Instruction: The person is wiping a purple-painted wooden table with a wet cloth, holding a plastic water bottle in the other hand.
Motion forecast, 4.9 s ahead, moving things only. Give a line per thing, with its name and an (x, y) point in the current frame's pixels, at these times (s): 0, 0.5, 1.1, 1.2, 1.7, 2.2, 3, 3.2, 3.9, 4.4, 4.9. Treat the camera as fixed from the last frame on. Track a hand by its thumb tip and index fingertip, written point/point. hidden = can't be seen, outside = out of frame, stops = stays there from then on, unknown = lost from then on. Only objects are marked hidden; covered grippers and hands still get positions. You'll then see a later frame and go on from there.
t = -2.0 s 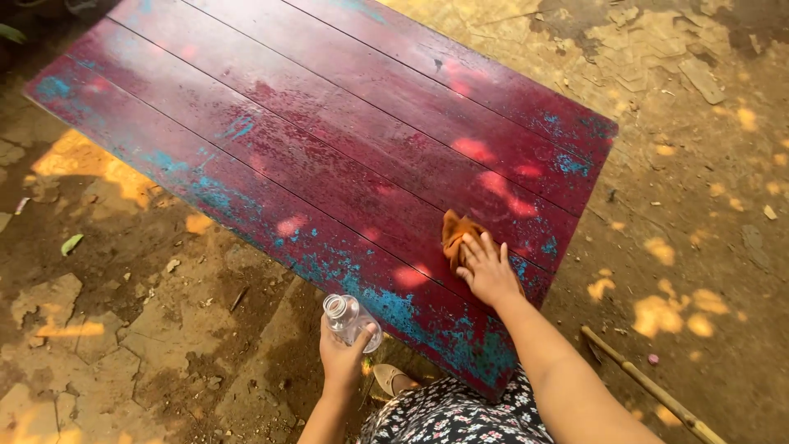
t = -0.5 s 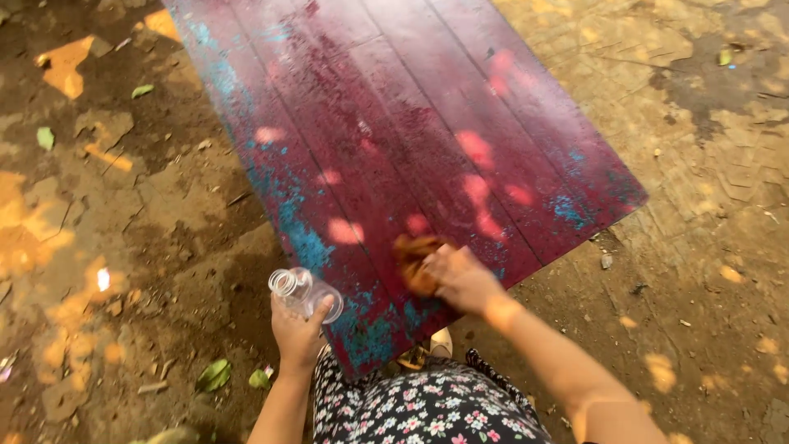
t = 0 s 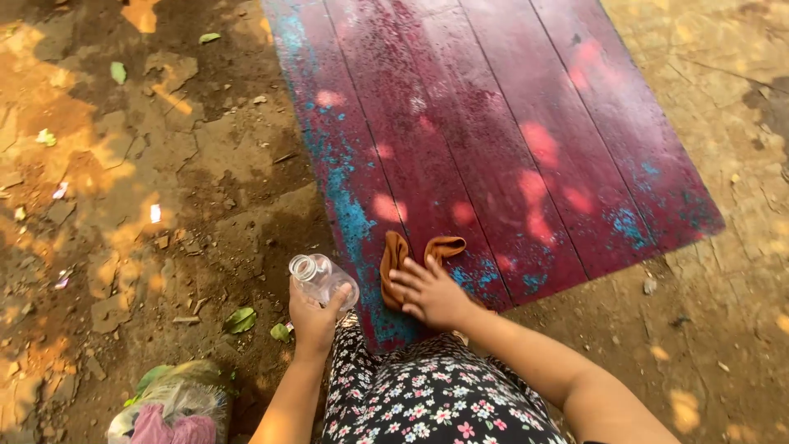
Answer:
orange-brown cloth: (407, 265) (405, 277) (393, 265) (418, 269) (391, 240) (501, 204) (467, 255) (453, 273) (414, 249) (382, 251) (436, 214)
clear plastic bottle: (323, 280) (308, 296) (309, 295) (308, 290) (349, 257) (360, 281) (375, 302) (365, 312) (331, 359) (324, 364) (314, 373)
left hand: (347, 286)/(318, 262) (330, 299)/(303, 280) (330, 297)/(303, 279) (331, 292)/(304, 274) (372, 265)/(344, 242) (384, 286)/(351, 264) (401, 305)/(363, 286) (391, 313)/(351, 297) (357, 360)/(318, 345) (351, 364)/(310, 351) (337, 368)/(302, 357)
right hand: (404, 309)/(393, 284) (400, 323)/(389, 291) (404, 310)/(390, 279) (436, 307)/(421, 278) (390, 294)/(379, 263) (474, 242)/(475, 221) (453, 300)/(446, 273) (472, 303)/(456, 279) (406, 287)/(400, 256) (375, 285)/(366, 255) (430, 255)/(424, 227)

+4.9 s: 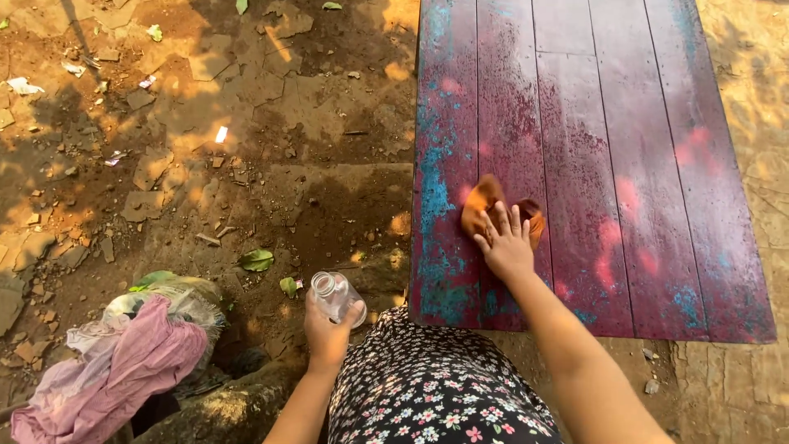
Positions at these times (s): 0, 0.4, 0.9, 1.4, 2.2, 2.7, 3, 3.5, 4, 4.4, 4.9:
orange-brown cloth: (493, 210) (430, 276) (430, 248) (430, 199) (447, 276) (429, 237) (502, 256) (458, 270) (584, 227) (554, 266) (540, 277)
clear plastic bottle: (337, 298) (366, 295) (387, 296) (388, 319) (401, 305) (414, 340) (407, 343) (415, 333) (430, 324) (476, 310) (494, 321)
left hand: (360, 302)/(330, 281) (390, 300)/(359, 278) (412, 298)/(380, 282) (412, 318)/(377, 305) (426, 304)/(389, 292) (436, 333)/(403, 329) (432, 335)/(394, 332) (440, 332)/(406, 320) (455, 324)/(416, 309) (502, 311)/(464, 294) (519, 320)/(481, 308)
right hand: (472, 244)/(476, 218) (434, 313)/(419, 287) (426, 292)/(416, 258) (423, 242)/(412, 217) (466, 322)/(444, 301) (425, 279)/(411, 250) (514, 292)/(492, 270) (450, 321)/(434, 291) (550, 247)/(552, 227) (567, 303)/(552, 276) (537, 322)/(520, 294)

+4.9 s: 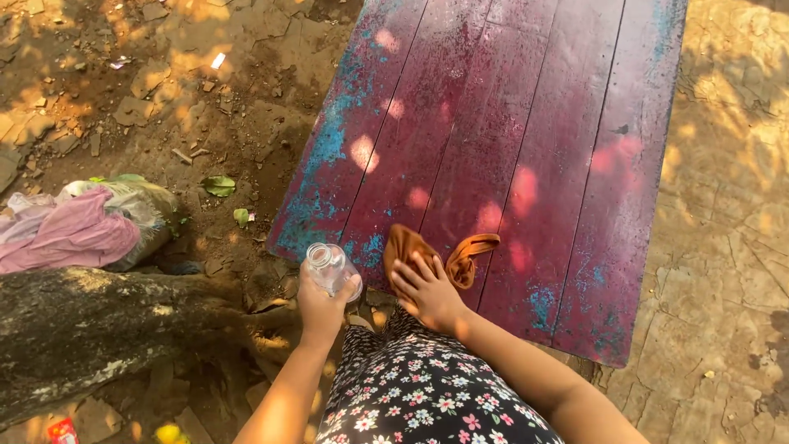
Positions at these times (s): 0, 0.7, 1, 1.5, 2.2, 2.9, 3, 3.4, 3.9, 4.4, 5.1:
orange-brown cloth: (425, 259) (457, 235) (467, 227) (430, 126) (403, 184) (412, 219) (405, 243) (466, 174) (486, 191) (454, 250) (455, 209)
clear plastic bottle: (333, 270) (304, 282) (319, 260) (310, 252) (305, 260) (314, 265) (317, 268) (303, 284) (322, 271) (342, 269) (359, 278)
left hand: (356, 277)/(326, 255) (329, 285)/(302, 265) (343, 265)/(314, 246) (335, 255)/(304, 236) (330, 264)/(300, 246) (338, 269)/(311, 251) (340, 273)/(314, 253) (327, 287)/(295, 268) (345, 275)/(319, 257) (366, 275)/(340, 256) (382, 283)/(355, 262)
right hand: (405, 299)/(401, 268) (443, 275)/(442, 255) (430, 259)/(440, 244) (481, 153)/(460, 154) (420, 185)/(418, 183) (383, 231)/(391, 190) (386, 277)/(377, 240) (429, 169)/(459, 146) (475, 199)/(485, 170) (472, 268)/(461, 243) (488, 211)/(484, 200)

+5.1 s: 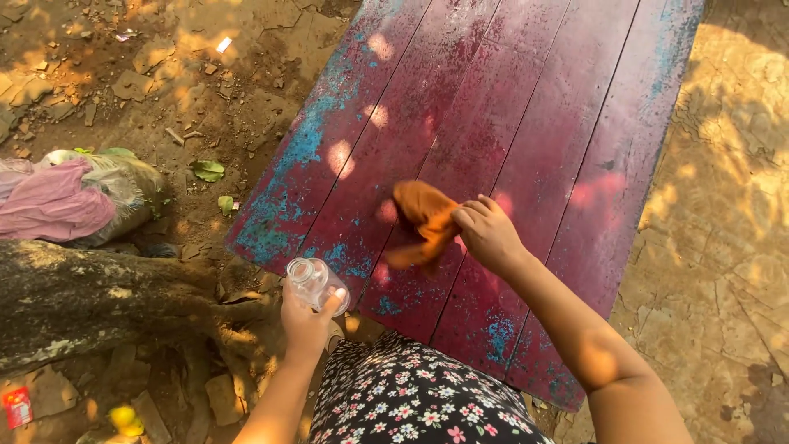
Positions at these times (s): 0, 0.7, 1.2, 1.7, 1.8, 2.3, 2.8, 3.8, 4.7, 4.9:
orange-brown cloth: (424, 222) (464, 250) (451, 298) (443, 239) (411, 272) (443, 233) (536, 263) (446, 311) (551, 227) (533, 284)
clear plastic bottle: (317, 285) (326, 288) (328, 290) (315, 299) (319, 297) (322, 303) (320, 315) (356, 317) (451, 321) (441, 322)
left hand: (340, 292)/(314, 268) (348, 295)/(321, 269) (351, 298)/(324, 274) (339, 306)/(314, 283) (342, 304)/(314, 280) (344, 311)/(319, 287) (342, 325)/(317, 296) (378, 329)/(360, 298) (472, 334)/(451, 303) (462, 333)/(441, 301)
right hand: (459, 227)/(454, 216) (539, 256)/(523, 230) (417, 342)/(402, 306) (381, 274)/(394, 229) (375, 318)/(375, 274) (384, 252)/(398, 215) (507, 254)/(516, 249) (430, 348)/(424, 319) (532, 261)/(536, 234) (509, 327)/(508, 297)

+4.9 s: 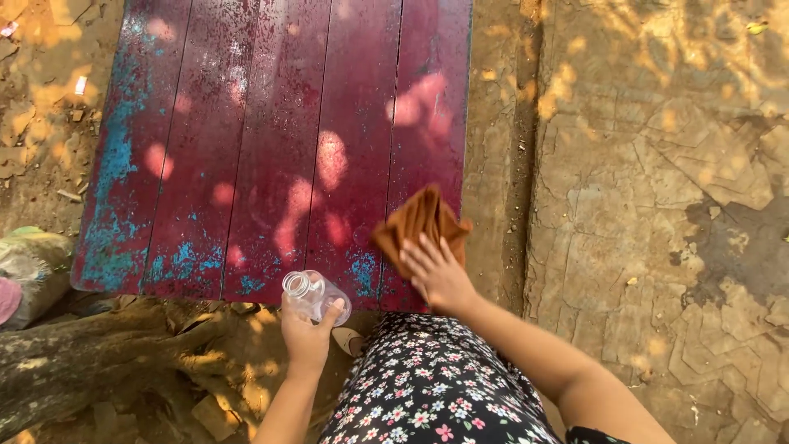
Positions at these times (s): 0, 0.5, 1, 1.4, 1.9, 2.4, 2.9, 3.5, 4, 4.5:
orange-brown cloth: (423, 231) (429, 222) (425, 194) (414, 307) (390, 300) (369, 245) (400, 228) (414, 204) (428, 227) (414, 307)
clear plastic bottle: (316, 298) (310, 304) (308, 308) (318, 302) (298, 323) (269, 329) (251, 340) (270, 326) (324, 311) (331, 330)
left hand: (340, 301)/(312, 279) (334, 310)/(309, 287) (331, 314)/(304, 291) (343, 307)/(311, 285) (324, 324)/(294, 306) (292, 332)/(264, 313) (272, 343)/(245, 323) (292, 328)/(255, 312) (348, 312)/(319, 295) (356, 330)/(323, 313)
right hand: (412, 279)/(403, 251) (397, 257)/(407, 221) (422, 232)/(421, 208) (427, 340)/(405, 319) (390, 348)/(374, 314) (351, 283)/(354, 246) (355, 249)/(369, 210) (393, 231)/(399, 199) (431, 251)/(420, 228) (442, 322)/(417, 307)

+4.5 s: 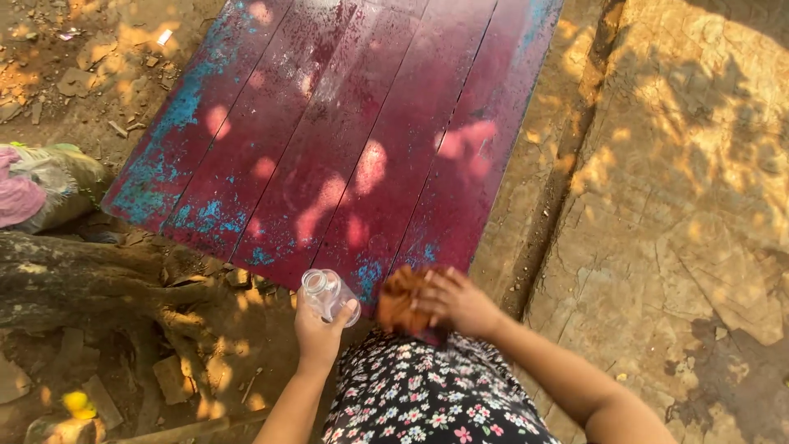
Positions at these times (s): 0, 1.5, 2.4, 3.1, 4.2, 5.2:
orange-brown cloth: (411, 300) (456, 178) (436, 241) (437, 266) (416, 233) (444, 188)
clear plastic bottle: (329, 297) (366, 272) (398, 254) (385, 280) (340, 331) (343, 319)
left hand: (352, 303)/(326, 279) (387, 276)/(360, 257) (419, 256)/(390, 241) (407, 280)/(375, 265) (364, 334)/(335, 313) (366, 323)/(337, 302)
right hand: (434, 321)/(413, 300) (459, 205)/(455, 182) (441, 291)/(420, 264) (455, 303)/(435, 279) (416, 277)/(401, 256) (433, 221)/(439, 191)

